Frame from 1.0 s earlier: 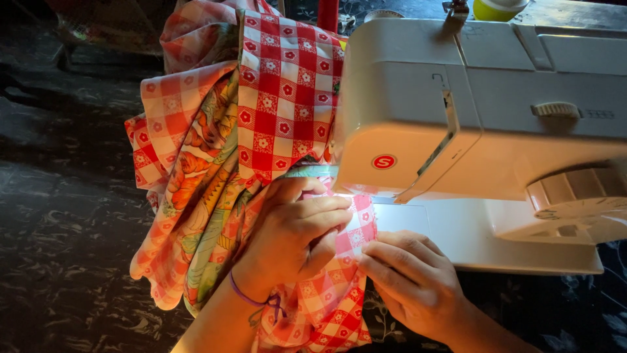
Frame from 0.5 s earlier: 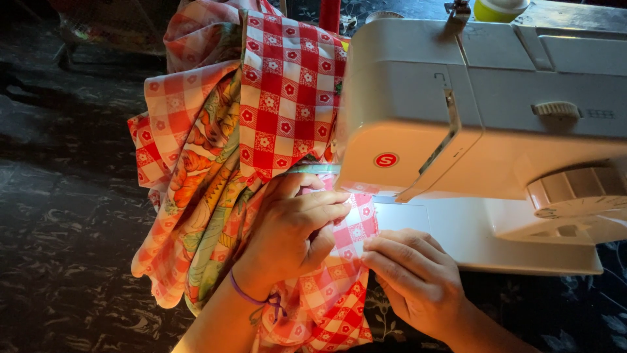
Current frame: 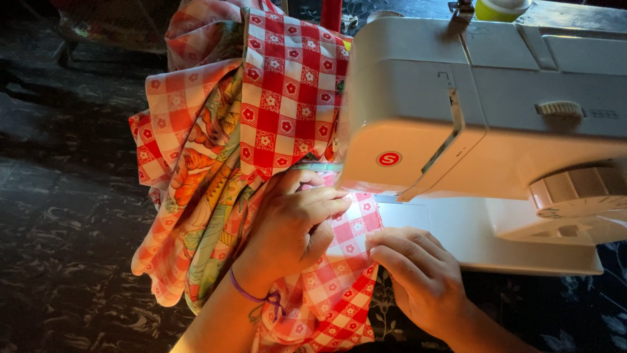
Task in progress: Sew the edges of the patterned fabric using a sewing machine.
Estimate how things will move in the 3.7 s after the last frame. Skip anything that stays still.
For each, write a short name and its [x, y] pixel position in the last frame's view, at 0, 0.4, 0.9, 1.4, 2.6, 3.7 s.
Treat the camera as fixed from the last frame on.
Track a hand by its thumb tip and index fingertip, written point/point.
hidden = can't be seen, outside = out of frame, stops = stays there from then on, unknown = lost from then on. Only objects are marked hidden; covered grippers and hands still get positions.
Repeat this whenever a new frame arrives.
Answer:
red checkered and floral patterned fabric: [261, 170] [261, 169] [259, 167] [259, 168] [259, 184] [266, 178]
left hand: [327, 221]/[347, 203] [335, 227]/[348, 201] [337, 215]/[346, 197] [335, 215]/[349, 201] [267, 266]/[246, 232] [363, 241]/[365, 239]
right hand: [385, 263]/[374, 252] [381, 268]/[374, 255] [379, 268]/[369, 257] [378, 268]/[368, 253] [377, 283]/[363, 268] [395, 295]/[387, 285]

